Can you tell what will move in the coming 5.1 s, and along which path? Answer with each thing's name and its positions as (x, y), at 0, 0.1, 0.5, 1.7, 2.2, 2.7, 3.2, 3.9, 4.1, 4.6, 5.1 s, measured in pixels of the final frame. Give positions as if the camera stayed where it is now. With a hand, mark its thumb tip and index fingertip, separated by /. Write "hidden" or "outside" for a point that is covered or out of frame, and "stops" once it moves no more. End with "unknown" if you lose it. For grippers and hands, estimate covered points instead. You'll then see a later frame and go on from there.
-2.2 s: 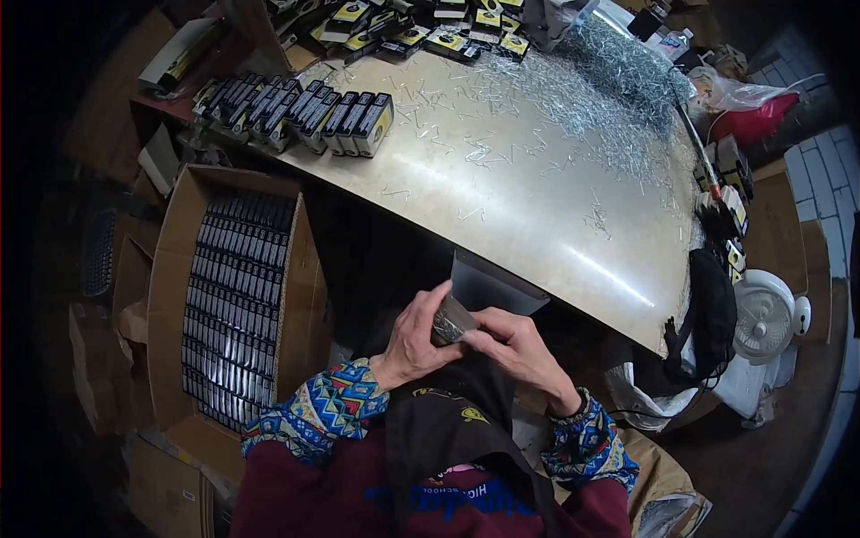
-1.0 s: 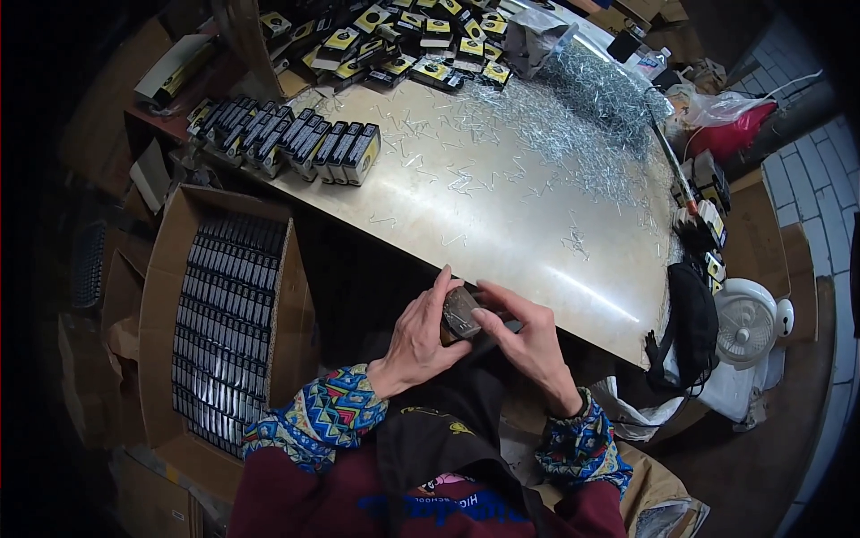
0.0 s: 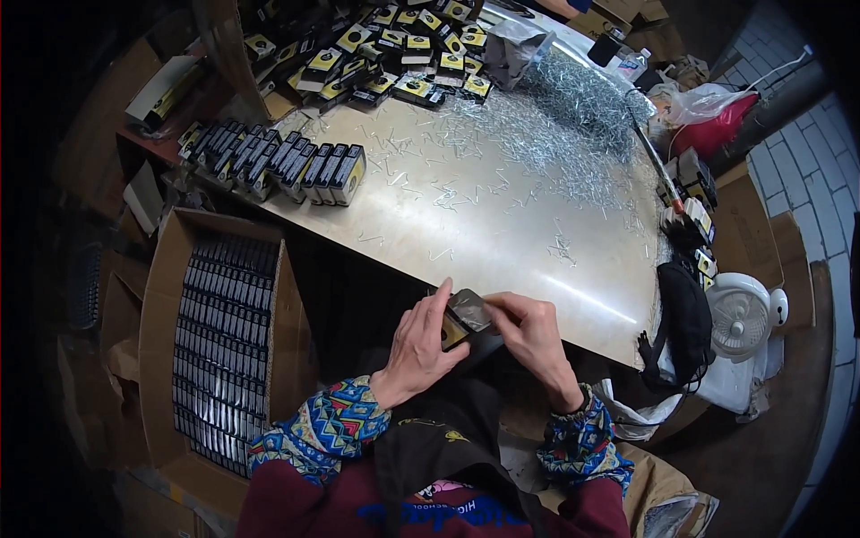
small black and yellow box: (460, 321) (459, 318) (456, 314) (450, 314) (520, 251) hidden hidden hidden hidden (373, 163) (373, 163)
small black and yellow box: (418, 91) (418, 91) (418, 91) (418, 91) (418, 91) (418, 91) (418, 102) (423, 105) (424, 169) (407, 385) (425, 396)
left hand: (463, 346)/(446, 280) (464, 340)/(447, 278) (465, 332)/(445, 277) (458, 327)/(440, 285) (451, 252)/(449, 233) (395, 154)/(401, 131) (409, 116)/(418, 88) (444, 107)/(436, 104) (438, 137)/(440, 135) (413, 371)/(414, 363) (432, 384)/(431, 369)
right hand: (491, 309)/(487, 298) (485, 307)/(483, 289) (474, 322)/(473, 300) (462, 324)/(462, 306) (532, 259)/(537, 242) (532, 203)/(533, 185) (507, 184)/(510, 166) (510, 233)/(514, 211) (523, 214)/(531, 194) (450, 238)/(458, 211) (481, 338)/(466, 312)

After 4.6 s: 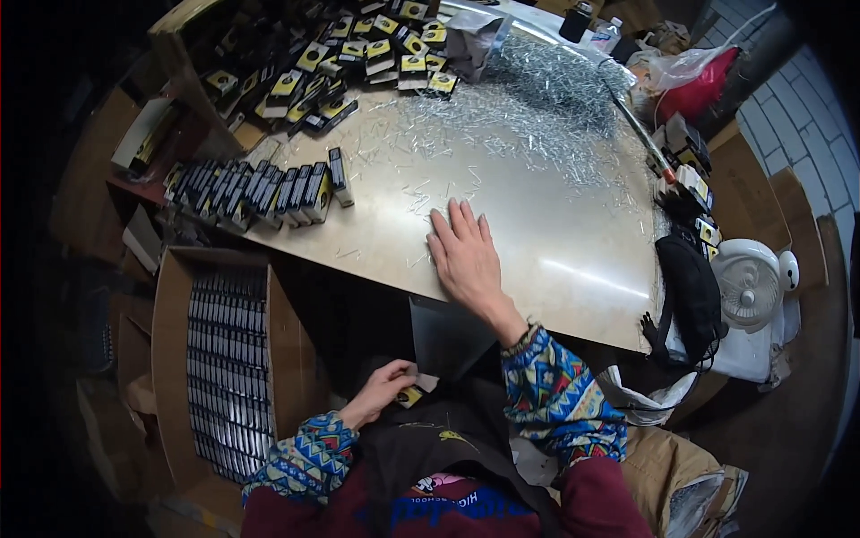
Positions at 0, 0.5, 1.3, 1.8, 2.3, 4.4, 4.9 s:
small black and yellow box: (411, 391) (428, 399) (408, 381) (441, 339) (432, 331) (352, 204) (352, 204)
small black and yellow box: (332, 116) (332, 116) (332, 116) (332, 116) (332, 116) (335, 119) (383, 132)
left hand: (415, 377)/(416, 368) (433, 388)/(432, 373) (423, 389)/(403, 358) (446, 365)/(418, 307) (451, 346)/(421, 298) (323, 127)/(318, 120) (364, 144)/(387, 117)
right hand: (429, 241)/(434, 213) (467, 341)/(448, 316) (443, 367)/(438, 358) (474, 322)/(474, 313) (446, 339)/(440, 314) (441, 178)/(440, 159) (513, 203)/(519, 180)

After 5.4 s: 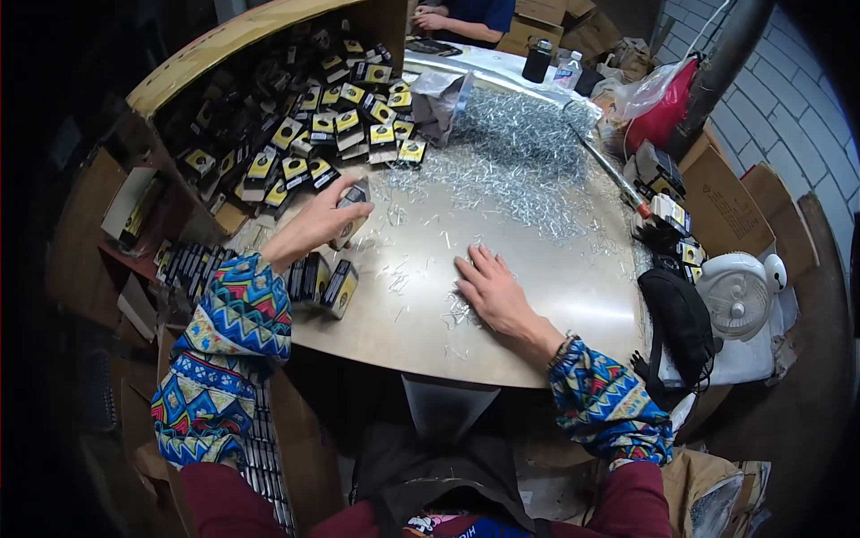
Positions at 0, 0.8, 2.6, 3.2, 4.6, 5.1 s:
small black and yellow box: (349, 213) (418, 453) (425, 416) (416, 415) (364, 302) (345, 302)
small black and yellow box: (349, 130) (349, 130) (349, 130) (349, 130) (349, 130) (369, 132)
left hand: (367, 199)/(359, 188) (414, 438)/(417, 430) (446, 433)/(412, 395) (438, 417)/(411, 394) (390, 316)/(379, 271) (360, 149)/(390, 132)
right hand: (461, 282)/(466, 251) (408, 335)/(402, 309) (460, 399)/(465, 376) (433, 417)/(435, 397) (471, 323)/(467, 307) (485, 235)/(485, 218)

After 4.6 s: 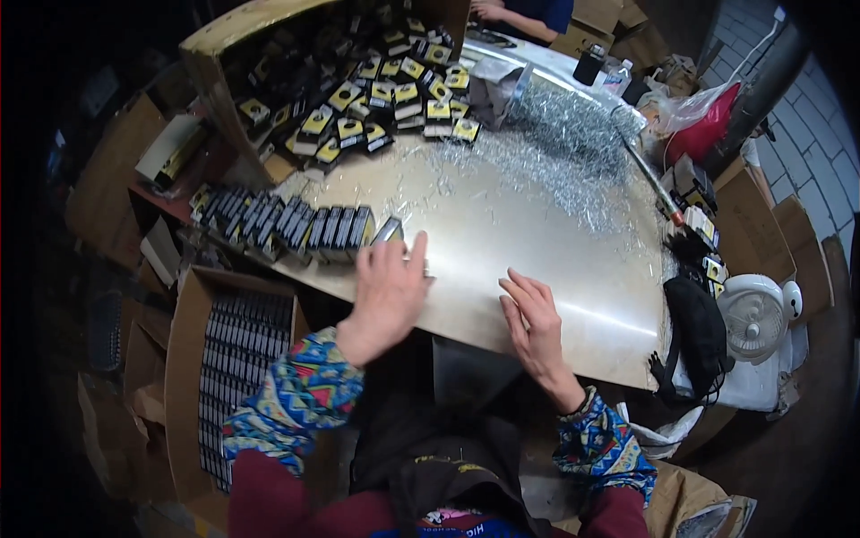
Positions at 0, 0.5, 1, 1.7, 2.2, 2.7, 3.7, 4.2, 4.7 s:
small black and yellow box: (407, 262) (387, 259) stops
small black and yellow box: (407, 104) (426, 107) (446, 138) (406, 157) (431, 424) (444, 439) (432, 394) (446, 386) (450, 382)
left hand: (427, 282)/(424, 236) (413, 123)/(443, 111) (432, 150)/(433, 125) (407, 122)/(411, 136) (433, 412)/(435, 401) (450, 427)/(448, 413) (452, 410)/(417, 360) (467, 395)/(441, 362) (462, 391)/(442, 357)
right hand: (506, 299)/(504, 283) (526, 220)/(527, 205) (536, 258)/(536, 239) (471, 247)/(473, 218) (452, 297)/(456, 268) (482, 375)/(477, 348) (451, 404)/(451, 380) (462, 387)/(462, 367) (463, 381)/(463, 366)

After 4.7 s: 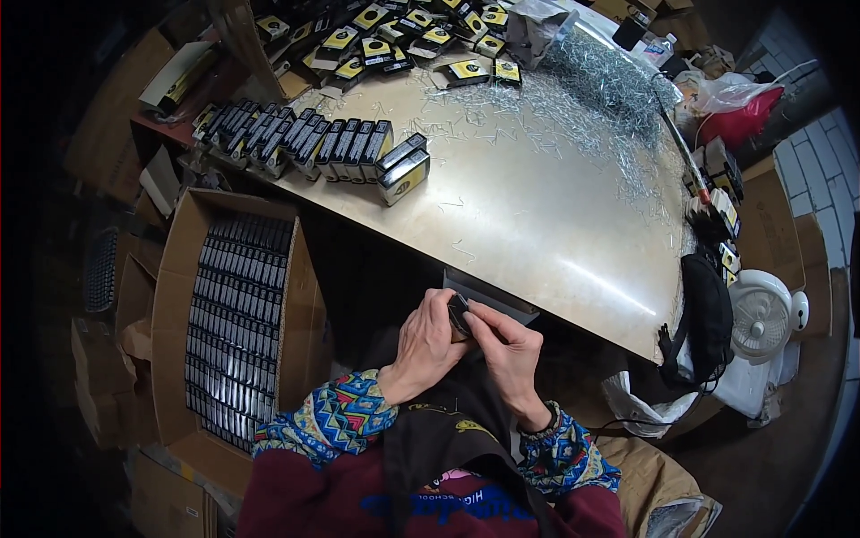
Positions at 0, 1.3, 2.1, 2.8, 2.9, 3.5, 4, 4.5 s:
small black and yellow box: (458, 319) (426, 173) stops
small black and yellow box: (465, 73) (469, 74) (444, 43) (385, 330) (404, 349) (439, 379) (437, 368) (434, 355)
left hand: (467, 332)/(451, 291) (462, 91)/(452, 67) (439, 46)/(432, 38) (377, 306)/(387, 303) (400, 328)/(407, 322) (438, 362)/(442, 352) (458, 378)/(438, 347) (439, 348)/(430, 332)
right hand: (471, 320)/(473, 304) (512, 126)/(522, 108) (563, 219)/(569, 197) (510, 211)/(516, 182) (495, 222)/(495, 193) (481, 306)/(479, 271) (462, 380)/(442, 360) (452, 359)/(449, 347)

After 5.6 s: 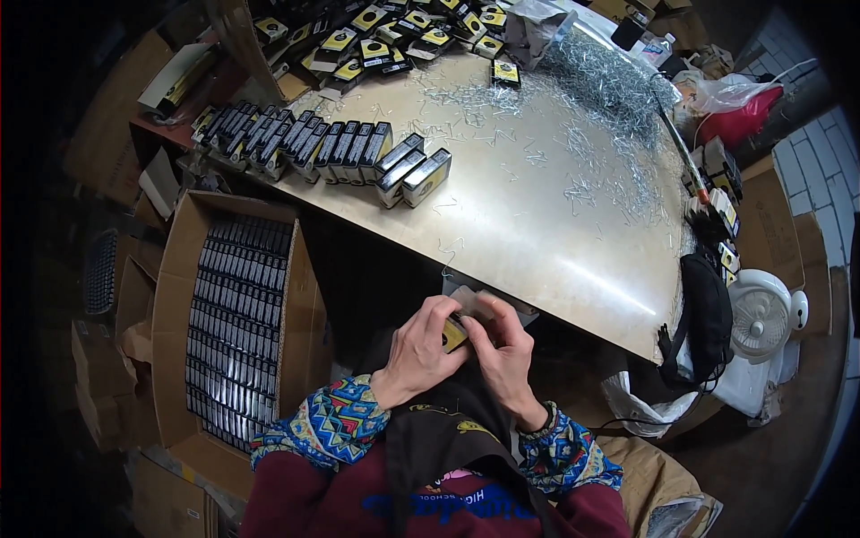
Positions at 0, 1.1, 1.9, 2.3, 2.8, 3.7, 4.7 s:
small black and yellow box: (458, 327) (462, 313) (428, 192) stops
small black and yellow box: (505, 73) (505, 73) (498, 78) (502, 83) (452, 64) (440, 374) (436, 368)
left hand: (468, 342)/(456, 300) (464, 328)/(453, 289) (475, 76)/(509, 72) (483, 100)/(494, 71) (461, 97)/(432, 59) (444, 360)/(446, 350) (434, 386)/(427, 347)
right hand: (471, 316)/(471, 307) (470, 319)/(471, 304) (536, 176)/(543, 156) (559, 170)/(569, 147) (553, 206)/(571, 186) (485, 243)/(498, 210) (464, 363)/(457, 344)

